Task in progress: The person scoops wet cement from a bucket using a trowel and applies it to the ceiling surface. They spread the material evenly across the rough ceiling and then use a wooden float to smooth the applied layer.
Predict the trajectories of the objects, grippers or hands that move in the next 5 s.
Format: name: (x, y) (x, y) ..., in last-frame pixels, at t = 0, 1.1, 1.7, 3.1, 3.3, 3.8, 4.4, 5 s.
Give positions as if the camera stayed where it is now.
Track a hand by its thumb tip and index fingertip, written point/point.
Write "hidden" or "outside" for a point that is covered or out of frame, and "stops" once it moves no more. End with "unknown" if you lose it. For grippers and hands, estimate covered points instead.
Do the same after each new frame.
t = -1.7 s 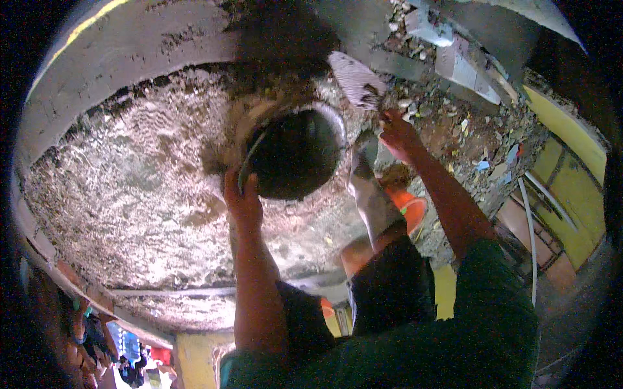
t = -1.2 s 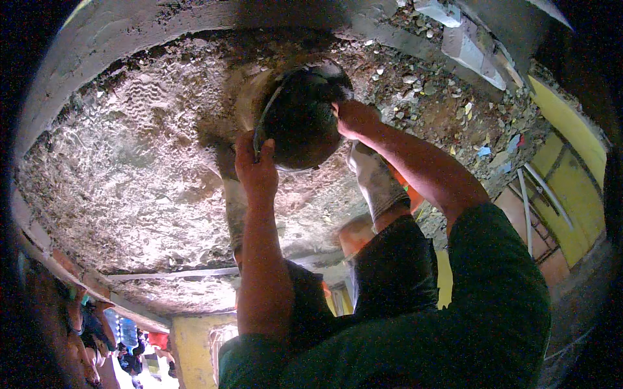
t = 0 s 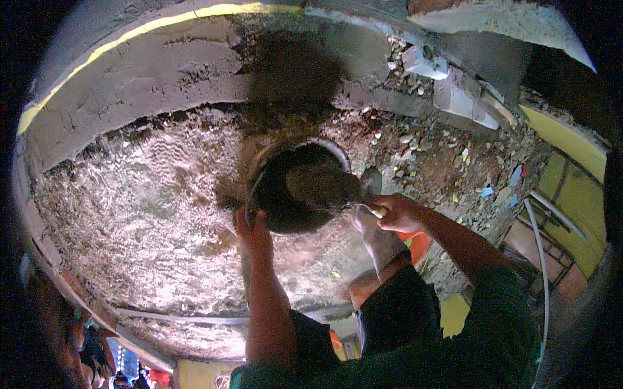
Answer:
pointed trowel with orange handle: (333, 190) (318, 49) (343, 53) (355, 94) (384, 127) (333, 165) (318, 187) (315, 204)
left hand: (261, 210)/(252, 203) (263, 213)/(252, 204) (261, 214)/(250, 205) (263, 213)/(253, 203) (265, 209)/(253, 200) (291, 210)/(278, 200) (277, 212)/(267, 203) (257, 212)/(246, 205)
right hand: (380, 221)/(370, 206) (333, 81)/(333, 75) (349, 79)/(348, 71) (368, 132)/(366, 125) (405, 180)/(401, 167) (355, 184)/(348, 174) (349, 202)/(334, 190) (357, 216)/(340, 200)

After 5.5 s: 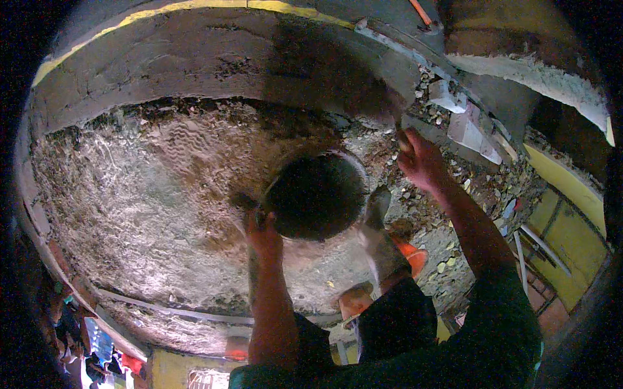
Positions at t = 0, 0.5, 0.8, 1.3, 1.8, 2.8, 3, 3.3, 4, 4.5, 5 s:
dark cement bucket with wire handle: (314, 194) (315, 194) (315, 195) (317, 194) (303, 199) (292, 201) (296, 204) (314, 192) (319, 192) (329, 193) (322, 192)
pointed trowel with orange handle: (386, 107) (351, 68) (322, 52) (354, 66) (293, 52) (278, 43) (237, 43) (297, 64) (397, 119) (349, 177) (322, 197)
left hand: (271, 216)/(257, 209) (274, 214)/(262, 206) (272, 216)/(262, 206) (273, 215)/(265, 207) (275, 217)/(267, 207) (277, 217)/(268, 207) (279, 217)/(269, 206) (279, 217)/(268, 206) (280, 211)/(270, 201) (306, 215)/(293, 203) (287, 214)/(276, 205)
right hand: (400, 153)/(402, 134) (358, 103)/(363, 97) (335, 87)/(338, 81) (342, 87)/(341, 88) (282, 82)/(283, 75) (253, 70)/(257, 68) (239, 80)/(246, 69) (316, 77)/(319, 62) (409, 176)/(408, 168) (365, 199)/(362, 189) (339, 223)/(334, 209)

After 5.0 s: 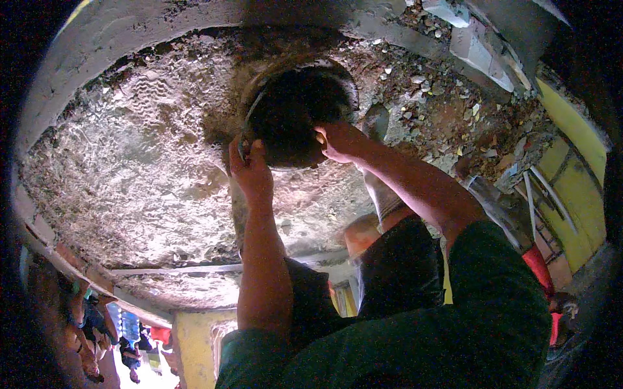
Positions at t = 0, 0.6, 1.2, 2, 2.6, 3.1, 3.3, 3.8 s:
dark cement bucket with wire handle: (299, 111) (296, 113) (295, 113) (288, 117) (149, 146) (150, 153) stops
pointed trowel with orange handle: (304, 119) (310, 130) outside (334, 17) (284, 19) outside (326, 15) outside
left hand: (260, 141)/(247, 134) (251, 145)/(242, 137) (250, 145)/(241, 138) (238, 152)/(229, 147) (148, 203)/(146, 205) (162, 205)/(161, 207) (165, 210)/(164, 212) (169, 203)/(168, 207)
right hand: (326, 146)/(319, 131) (370, 155)/(359, 139) (336, 7)/outside (349, 63)/(345, 51) (287, 63)/(290, 61) (271, 32)/(275, 21) (318, 54)/(320, 47) (236, 25)/(242, 20)

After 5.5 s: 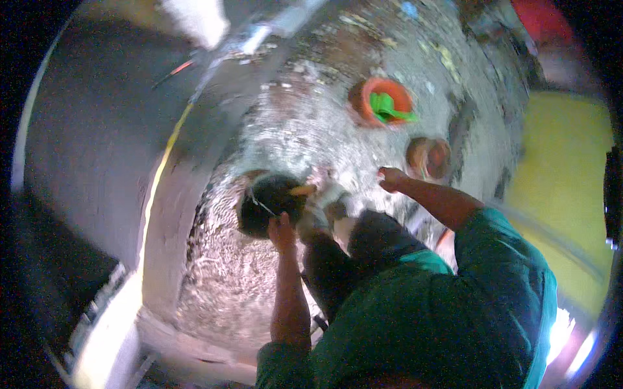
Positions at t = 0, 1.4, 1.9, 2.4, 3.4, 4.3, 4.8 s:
dark cement bucket with wire handle: (272, 205) (356, 145) stops
pointed trowel with orange handle: (297, 192) (363, 163) stops
left hand: (288, 215)/(282, 218) (344, 324)/(338, 315) (310, 343)/(304, 331) (262, 347)/(264, 342) (249, 340)/(252, 344) (277, 286)/(274, 280) (256, 245)/(259, 238)
right hand: (384, 182)/(380, 174) (458, 296)/(452, 292) (436, 297)/(431, 291) (418, 316)/(413, 310) (410, 334)/(406, 327) (459, 308)/(450, 306) (407, 244)/(406, 243)

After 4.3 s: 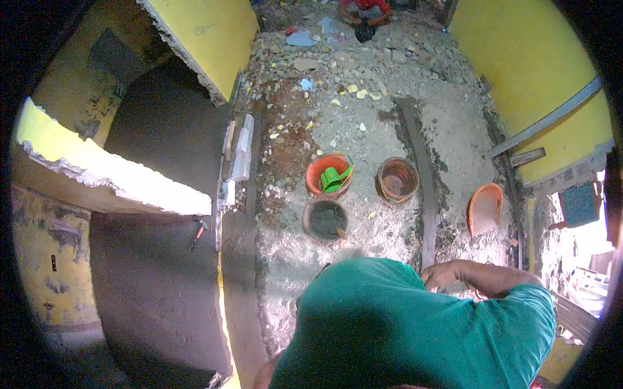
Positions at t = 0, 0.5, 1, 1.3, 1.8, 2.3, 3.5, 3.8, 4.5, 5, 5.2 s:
long wooden float: (230, 139) (230, 139) (230, 139) (230, 139) (230, 139) (230, 140) (234, 189) (233, 208) (230, 290) (243, 282) (250, 292)
small flat finishing trowel: hidden hidden hidden hidden hidden hidden hidden (228, 245) (255, 307) (259, 289) (266, 304)
left hand: (291, 334)/(292, 332) (263, 312)/(267, 308) (239, 299)/(247, 295) (231, 299)/(240, 293) (233, 211)/(231, 211) (231, 156)/(224, 153) (237, 205)/(238, 198) (236, 216)/(235, 206) (270, 308)/(271, 307) (271, 293)/(268, 293) (281, 314)/(278, 313)
right hand: (424, 297)/(419, 299) (359, 271)/(366, 270) (301, 282)/(307, 285) (276, 261)/(286, 266) (281, 220)/(288, 222) (285, 228)/(288, 230) (259, 197)/(255, 186) (262, 214)/(258, 207) (243, 274)/(236, 272) (246, 267)/(239, 269) (250, 275)/(243, 278)

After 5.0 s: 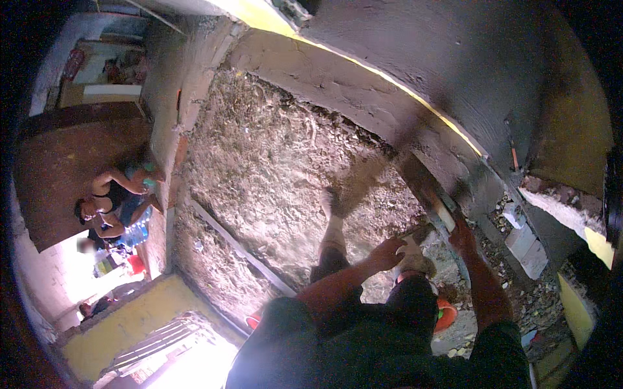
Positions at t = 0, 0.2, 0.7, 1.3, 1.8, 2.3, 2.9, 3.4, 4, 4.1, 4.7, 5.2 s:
long wooden float: (438, 206) (421, 200) (345, 150) (321, 117) (293, 90) (265, 74) (260, 67) (253, 70) (252, 70) (248, 66) (248, 67) (261, 68)
small flat finishing trowel: (417, 236) (395, 231) (362, 187) (323, 139) (306, 125) (293, 118) (286, 118) (283, 119) (279, 119) stops
left hand: (402, 253)/(404, 242) (370, 242)/(372, 231) (282, 198)/(282, 192) (317, 144)/(320, 140) (296, 136)/(301, 134) (288, 122)/(295, 120) (286, 119)/(293, 115) (284, 114)/(293, 114) (283, 110)/(291, 110) (283, 110)/(291, 110) (285, 110)/(293, 110) (283, 105)/(291, 106)
right hand: (450, 231)/(455, 216) (439, 227)/(443, 208) (369, 172)/(372, 159) (335, 128)/(342, 119) (304, 96)/(312, 93) (276, 81)/(285, 77) (272, 76)/(280, 72) (265, 78)/(273, 75) (262, 79)/(269, 74) (259, 73)/(267, 69) (259, 75)/(266, 70) (269, 75)/(277, 71)

